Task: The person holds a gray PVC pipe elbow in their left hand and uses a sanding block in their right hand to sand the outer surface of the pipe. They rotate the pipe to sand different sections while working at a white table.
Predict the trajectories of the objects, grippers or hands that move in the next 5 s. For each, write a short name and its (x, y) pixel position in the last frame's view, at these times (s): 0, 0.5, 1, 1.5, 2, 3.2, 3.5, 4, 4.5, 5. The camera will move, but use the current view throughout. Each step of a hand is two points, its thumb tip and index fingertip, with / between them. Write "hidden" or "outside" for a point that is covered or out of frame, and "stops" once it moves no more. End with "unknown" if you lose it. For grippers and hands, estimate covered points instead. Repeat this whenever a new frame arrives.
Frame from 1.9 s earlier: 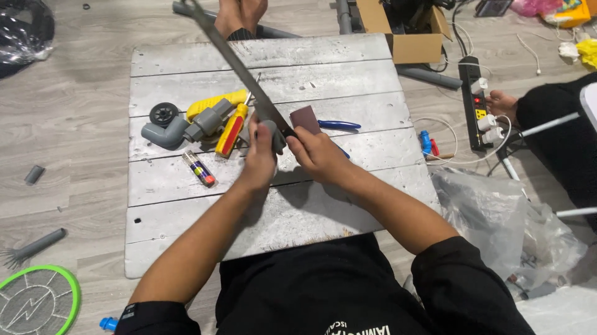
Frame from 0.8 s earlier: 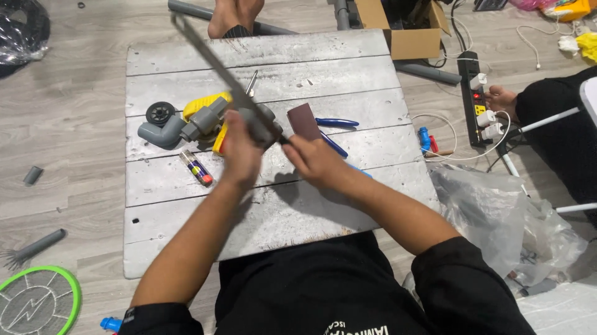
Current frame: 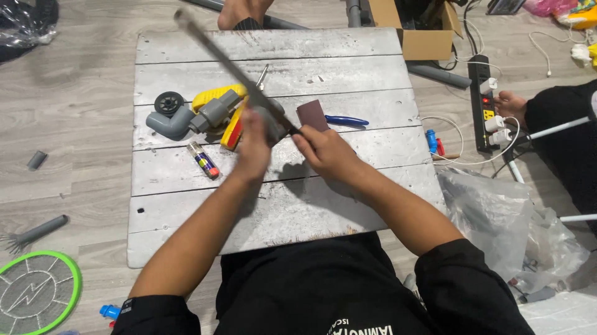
long metal file: (239, 76) (258, 62) (244, 74) (251, 70) (252, 75) (249, 80) (261, 66) (246, 73) (261, 63) (249, 74)
gray PVC pipe fitting: (265, 119) (281, 127) (268, 121) (270, 119) (276, 125) (262, 118) (282, 127) (272, 121) (281, 128) (268, 122)
left hand: (253, 109)/(255, 107) (279, 115)/(274, 102) (247, 115)/(267, 100) (253, 108)/(259, 94) (261, 120)/(262, 102) (236, 108)/(274, 109) (269, 116)/(270, 100) (248, 119)/(258, 99) (266, 116)/(271, 101) (248, 117)/(257, 100)

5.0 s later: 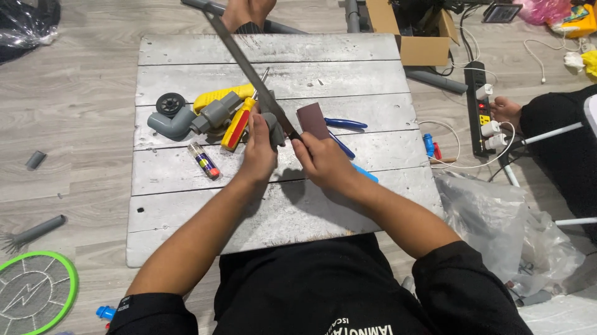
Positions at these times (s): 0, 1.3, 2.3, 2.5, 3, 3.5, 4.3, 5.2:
long metal file: (252, 76) (242, 81) (246, 79) (262, 66) (244, 83) (262, 61) (259, 72) (263, 68)
gray PVC pipe fitting: (271, 123) (258, 116) (265, 121) (284, 130) (255, 115) (287, 131) (273, 119) (282, 128)
left hand: (251, 117)/(260, 102) (235, 110)/(245, 94) (245, 113)/(249, 93) (279, 111)/(272, 101) (243, 116)/(241, 93) (280, 118)/(273, 108) (260, 114)/(262, 99) (267, 116)/(273, 104)
right hand: (294, 142)/(301, 158) (291, 147)/(301, 159) (292, 145)/(301, 160) (297, 133)/(305, 151) (289, 150)/(299, 162) (300, 132)/(307, 150) (296, 143)/(303, 155) (299, 136)/(305, 154)

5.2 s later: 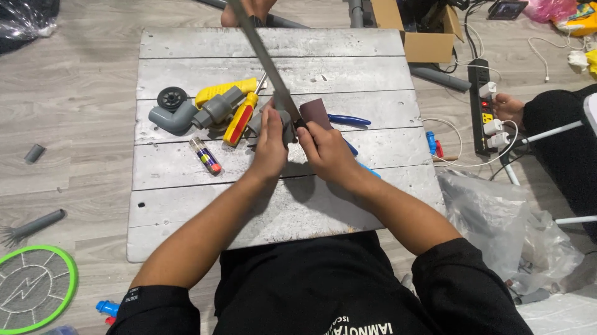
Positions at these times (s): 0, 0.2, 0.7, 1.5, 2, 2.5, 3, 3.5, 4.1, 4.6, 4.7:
long metal file: (265, 60) (250, 80) (266, 60) (246, 72) (267, 60) (248, 74) (270, 59) (251, 70) (245, 73) (258, 66) (248, 77)
gray PVC pipe fitting: (284, 122) (259, 109) (284, 124) (261, 110) (283, 123) (259, 106) (286, 121) (272, 118) (259, 108) (274, 118) (257, 108)
left hand: (268, 109)/(274, 97) (237, 103)/(259, 89) (272, 115)/(274, 109) (244, 102)/(253, 86) (270, 113)/(272, 99) (238, 100)/(254, 83) (282, 108)/(276, 103) (264, 111)/(263, 99) (237, 105)/(245, 87) (259, 110)/(268, 93) (238, 104)/(248, 85)
right hand: (301, 130)/(307, 149) (295, 143)/(306, 159) (301, 130)/(307, 150) (290, 140)/(299, 156) (298, 128)/(302, 147) (292, 144)/(304, 157) (302, 128)/(308, 147) (298, 136)/(305, 153) (296, 141)/(305, 156) (293, 136)/(304, 151) (291, 144)/(301, 159)

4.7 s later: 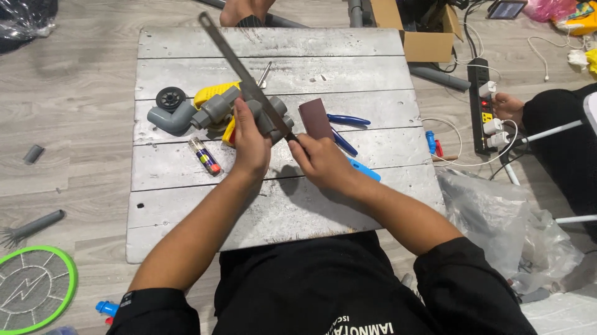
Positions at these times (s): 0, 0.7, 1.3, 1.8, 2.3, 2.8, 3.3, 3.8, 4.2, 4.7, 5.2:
long metal file: (247, 79) (252, 71) (259, 70) (253, 72) (262, 69) (253, 71) (255, 72) (262, 64) (243, 76) (252, 71) (245, 75)
gray PVC pipe fitting: (257, 110) (268, 114) (273, 117) (275, 120) (277, 120) (273, 118) (270, 117) (256, 107) (255, 109) (271, 122) (256, 112)
left hand: (237, 106)/(247, 87) (251, 111)/(261, 93) (266, 111)/(262, 102) (269, 116)/(266, 107) (264, 115)/(268, 97) (265, 118)/(258, 105) (252, 113)/(261, 95) (234, 105)/(249, 87) (230, 105)/(255, 86) (256, 116)/(263, 99) (236, 109)/(245, 87)
right hand: (290, 145)/(301, 160) (295, 140)/(303, 156) (295, 138)/(303, 153) (292, 138)/(304, 155) (296, 137)/(305, 152) (295, 137)/(305, 155) (294, 143)/(302, 159) (297, 132)/(303, 147) (291, 144)/(298, 159) (292, 138)/(300, 153) (289, 146)/(298, 161)

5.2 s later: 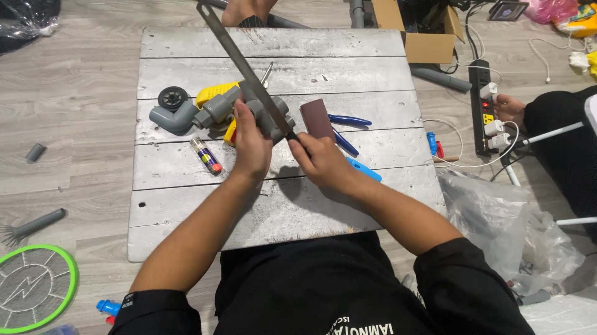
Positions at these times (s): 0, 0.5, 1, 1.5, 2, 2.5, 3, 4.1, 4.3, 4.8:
long metal file: (245, 72) (263, 62) (247, 69) (261, 65) (245, 71) (258, 69) (253, 64) (252, 71) (256, 63) (247, 71)
gray PVC pipe fitting: (257, 110) (275, 117) (266, 114) (276, 120) (264, 115) (270, 113) (275, 120) (266, 114) (278, 122) (263, 111)
left hand: (236, 107)/(246, 84) (253, 112)/(269, 95) (245, 114)/(262, 92) (256, 116)/(271, 100) (247, 112)/(260, 96) (250, 110)/(271, 92) (263, 111)/(266, 93) (251, 105)/(264, 96) (263, 121)/(271, 101) (244, 103)/(265, 83)

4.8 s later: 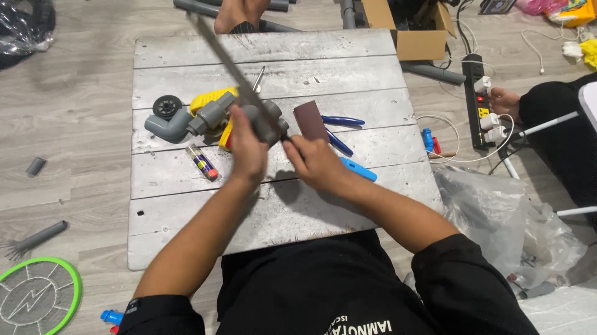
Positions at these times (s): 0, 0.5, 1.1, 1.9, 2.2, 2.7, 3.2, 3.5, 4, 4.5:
long metal file: (238, 78) (242, 76) (243, 81) (242, 70) (242, 81) (243, 79) (250, 69) (250, 66) (232, 82) (234, 79)
gray PVC pipe fitting: (255, 116) (265, 122) (256, 118) (267, 125) (255, 116) (262, 122) (268, 126) (271, 130) (246, 120) (257, 123)
left hand: (235, 110)/(255, 89) (249, 120)/(260, 103) (234, 110)/(252, 96) (252, 120)/(255, 103) (237, 111)/(248, 93) (242, 121)/(267, 109) (250, 123)/(272, 100) (259, 121)/(263, 104) (227, 119)/(234, 94) (239, 122)/(242, 101)

